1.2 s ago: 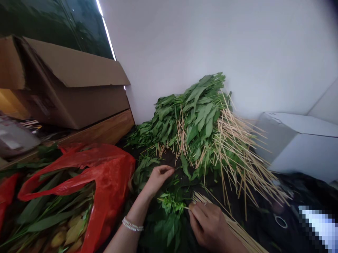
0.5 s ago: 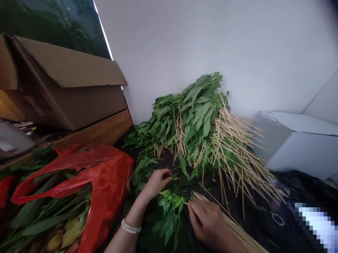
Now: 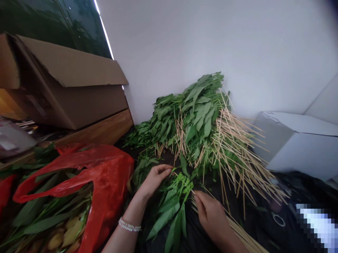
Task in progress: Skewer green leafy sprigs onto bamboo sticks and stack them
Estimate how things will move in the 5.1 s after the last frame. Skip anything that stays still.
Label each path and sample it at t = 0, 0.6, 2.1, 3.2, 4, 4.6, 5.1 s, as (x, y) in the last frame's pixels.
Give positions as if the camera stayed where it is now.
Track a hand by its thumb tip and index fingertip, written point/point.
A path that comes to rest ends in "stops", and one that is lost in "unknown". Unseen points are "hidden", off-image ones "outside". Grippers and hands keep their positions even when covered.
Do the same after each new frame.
bamboo skewer loaded with green sprigs: (180, 191) (180, 191) (180, 191) (181, 191) (180, 191) (167, 213) (169, 211)
left hand: (173, 170)/(175, 169) (175, 174)/(177, 172) (176, 173)/(178, 170) (176, 175)/(177, 174) (177, 175)/(177, 175) (173, 169)/(174, 171) (175, 177)/(174, 173)
right hand: (197, 198)/(191, 196) (198, 197)/(192, 197) (197, 197)/(194, 201) (197, 197)/(195, 205) (197, 198)/(191, 199) (190, 222)/(183, 212) (189, 220)/(183, 211)

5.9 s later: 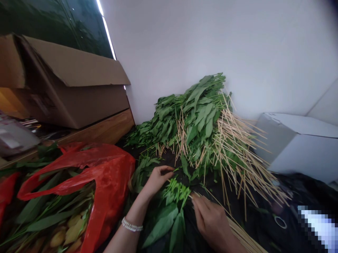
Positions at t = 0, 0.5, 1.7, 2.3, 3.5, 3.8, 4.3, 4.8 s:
bamboo skewer loaded with green sprigs: (176, 195) (181, 189) stops
right hand: (198, 206)/(190, 197) (201, 198)/(194, 192) stops

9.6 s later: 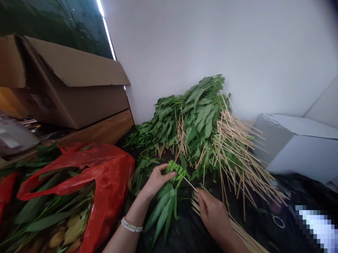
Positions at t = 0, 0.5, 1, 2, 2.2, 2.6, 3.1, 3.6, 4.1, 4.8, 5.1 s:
bamboo skewer loaded with green sprigs: (176, 178) (180, 174) (177, 168) (172, 170) (178, 166) (177, 166) (186, 160) (183, 160) (172, 150) (171, 102) (172, 104)
left hand: (178, 174)/(178, 169) (183, 190)/(183, 181) (178, 177)/(178, 174) (155, 156)/(170, 159) (151, 156)/(160, 156) (162, 162)/(146, 148) (173, 172)/(168, 160) (174, 181)/(177, 177) unknown
right hand: (200, 197)/(193, 193) (205, 193)/(201, 187) (204, 193)/(198, 187) (205, 199)/(198, 188) (208, 198)/(202, 187) (207, 198)/(200, 188) (212, 195)/(205, 186) (210, 194)/(203, 190) (214, 169)/(204, 167) (175, 107)/(177, 106) (174, 116)/(177, 114)

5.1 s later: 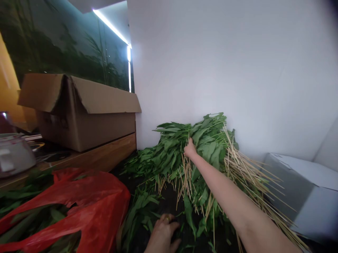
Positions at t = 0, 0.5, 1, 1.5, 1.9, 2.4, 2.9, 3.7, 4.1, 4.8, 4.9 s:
small bunch of green leafy sprigs: hidden hidden (141, 210) (141, 210) (141, 210) (141, 210) (146, 202) (164, 204) (168, 234) (178, 242) (180, 244)
left hand: (178, 244)/(182, 229) (178, 240)/(183, 228) (182, 237)/(184, 227) (174, 213)/(174, 217) (188, 241)/(182, 236) (173, 221)/(175, 218) (152, 213)/(147, 195) (156, 212)/(165, 200) (153, 215)/(164, 213) (184, 232)/(189, 225) (185, 229)/(189, 223)
right hand: (181, 146)/(184, 144) (180, 149)/(183, 145) (211, 216)/(208, 217) outside outside outside outside outside (241, 249)/outside outside outside

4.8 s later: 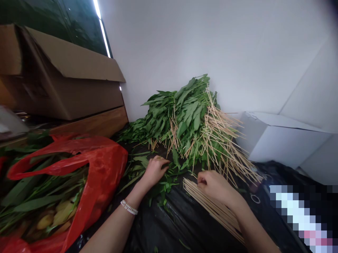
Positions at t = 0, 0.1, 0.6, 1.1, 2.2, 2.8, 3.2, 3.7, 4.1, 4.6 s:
thin bamboo skewer: (200, 180) (200, 180) (198, 178) (191, 171) (184, 172) (183, 172) (183, 172) (182, 172) (182, 172) (182, 174)
small bunch of green leafy sprigs: (165, 174) (166, 174) (162, 175) (167, 177) (169, 180) (170, 181) (170, 179) (169, 182) (170, 183) (173, 184)
left hand: (168, 167)/(172, 163) (168, 164)/(172, 161) (169, 160)/(170, 156) (172, 163)/(174, 161) (176, 167)/(179, 166) (178, 169)/(180, 168) (177, 168)/(179, 166) (175, 166)/(175, 165) (176, 167)/(176, 167) (179, 172)/(180, 172)
right hand: (203, 184)/(202, 187) (204, 184)/(203, 188) (202, 186)/(199, 187) (193, 172)/(189, 171) (187, 175)/(182, 169) (187, 177)/(182, 171) (186, 175)/(182, 173) stops

